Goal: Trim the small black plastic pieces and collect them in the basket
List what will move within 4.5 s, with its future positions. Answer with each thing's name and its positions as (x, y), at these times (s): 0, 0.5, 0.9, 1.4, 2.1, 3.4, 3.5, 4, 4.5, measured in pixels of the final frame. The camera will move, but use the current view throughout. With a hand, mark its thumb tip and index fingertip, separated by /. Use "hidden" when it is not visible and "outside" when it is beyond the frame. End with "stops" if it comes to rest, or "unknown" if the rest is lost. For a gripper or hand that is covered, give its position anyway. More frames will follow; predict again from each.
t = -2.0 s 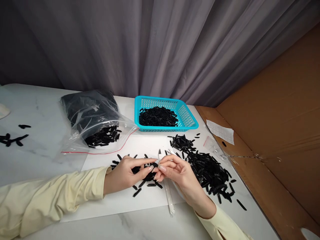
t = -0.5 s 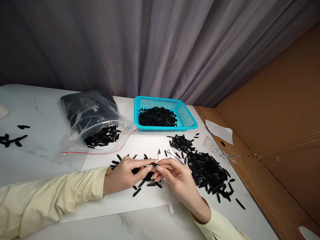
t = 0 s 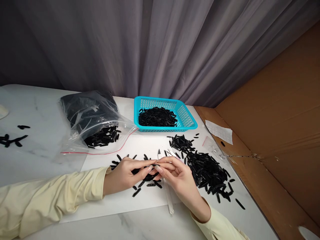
small black plastic piece: (154, 166) (154, 166) (154, 165) (153, 166) (185, 149) hidden hidden hidden hidden
small black plastic piece: hidden hidden hidden hidden hidden (153, 169) (161, 170) (157, 174) (158, 174)
left hand: (149, 167)/(158, 161) (149, 167)/(158, 161) (148, 167)/(158, 161) (148, 168)/(158, 161) (149, 166)/(157, 158) (149, 174)/(158, 155) (150, 175)/(159, 161) (151, 176)/(162, 169) (151, 176)/(163, 169)
right hand: (157, 168)/(157, 164) (158, 167)/(160, 162) (158, 166)/(160, 162) (157, 168)/(160, 162) (187, 151)/(183, 149) (157, 168)/(157, 171) (164, 168)/(164, 171) (163, 175)/(161, 174) (162, 178)/(159, 173)

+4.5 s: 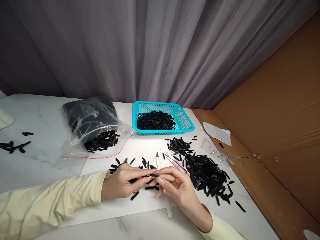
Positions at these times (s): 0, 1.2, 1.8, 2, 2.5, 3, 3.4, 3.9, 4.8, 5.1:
left hand: (147, 178)/(159, 170) (147, 178)/(160, 170) (148, 182)/(160, 174) (149, 183)/(159, 178) (148, 182)/(159, 173) (148, 182)/(159, 173) (147, 181)/(160, 172) (146, 180)/(160, 172) (146, 180)/(161, 171) (145, 181)/(159, 173)
right hand: (159, 180)/(156, 175) (158, 172)/(154, 180) (161, 166)/(158, 170) (159, 170)/(155, 171) (156, 183)/(152, 173) (157, 181)/(153, 178) (157, 181)/(154, 178) (158, 174)/(154, 177) (158, 179)/(155, 172) (157, 182)/(155, 171)

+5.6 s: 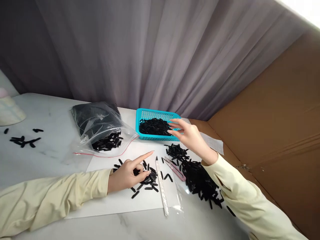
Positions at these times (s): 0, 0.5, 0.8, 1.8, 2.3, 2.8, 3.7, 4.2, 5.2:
small black plastic piece: hidden hidden (149, 169) (159, 176) (160, 176) (157, 179) (156, 176) stops
left hand: (148, 171)/(153, 151) (144, 175)/(152, 149) (150, 176)/(156, 158) (148, 166)/(155, 164) (147, 167)/(152, 171) (152, 177)/(159, 177) (152, 175)/(158, 174) (149, 176)/(157, 174) (150, 175)/(159, 171)
right hand: (170, 132)/(168, 126) (139, 171)/(135, 174) (149, 165)/(149, 167) (163, 173)/(160, 173) (162, 175)/(156, 170) (159, 176)/(157, 180) (159, 175)/(153, 179) (159, 177)/(155, 176) (159, 178)/(155, 178)

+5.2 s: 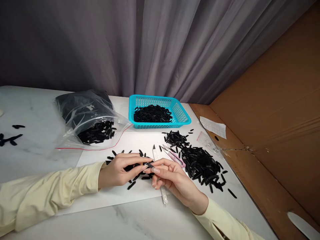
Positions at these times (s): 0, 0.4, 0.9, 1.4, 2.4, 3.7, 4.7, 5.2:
small black plastic piece: (150, 165) (161, 122) hidden hidden hidden hidden hidden hidden
small black plastic piece: hidden hidden hidden hidden (145, 168) (166, 148) hidden hidden
left hand: (144, 165)/(154, 160) (144, 166)/(149, 148) (143, 170)/(151, 147) (142, 165)/(152, 147) (142, 162)/(152, 152) (143, 152)/(149, 145) (145, 154)/(151, 151) (145, 165)/(154, 160)
right hand: (154, 168)/(150, 168) (161, 127)/(161, 123) (148, 168)/(145, 150) (146, 171)/(140, 177) (147, 170)/(146, 170) (170, 150)/(167, 149) (149, 166)/(150, 169) (155, 160)/(150, 167)

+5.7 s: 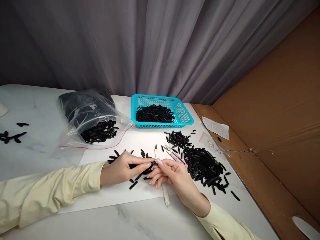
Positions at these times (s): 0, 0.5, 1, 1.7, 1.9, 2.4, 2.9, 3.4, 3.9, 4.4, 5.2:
left hand: (147, 164)/(155, 161) (146, 165)/(155, 160) (146, 164)/(155, 160) (146, 164)/(155, 162) (146, 164)/(155, 162) (145, 164)/(156, 161) (145, 164)/(155, 159) (143, 145)/(151, 143) (141, 139)/(152, 147) (148, 154)/(154, 154) (149, 172)/(156, 154)
right hand: (158, 159)/(152, 171) (158, 160)/(152, 166) (157, 165)/(154, 164) (157, 165)/(155, 162) (157, 164)/(155, 161) (156, 167)/(156, 158) (155, 167)/(156, 156) (160, 120)/(160, 113) (134, 160)/(131, 166) (153, 162)/(153, 162) (154, 169)/(147, 158)

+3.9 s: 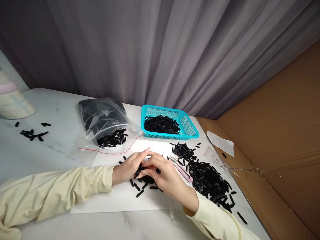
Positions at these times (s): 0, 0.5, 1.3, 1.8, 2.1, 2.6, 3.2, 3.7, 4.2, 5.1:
left hand: (151, 149)/(160, 156) (157, 164)/(161, 164) (157, 182)/(163, 164) (157, 180)/(164, 170) (157, 178)/(163, 172) (157, 176)/(163, 174) (157, 175)/(164, 171) (155, 176)/(164, 170) (156, 177)/(165, 170) (155, 181)/(168, 174)
right hand: (144, 168)/(142, 173) (163, 172)/(162, 172) (163, 178)/(156, 167) (163, 182)/(157, 171) (165, 179)/(159, 168) (167, 179)/(160, 164) (167, 175)/(160, 162) (168, 175)/(161, 163) (167, 174)/(161, 165) (164, 179)/(162, 166)

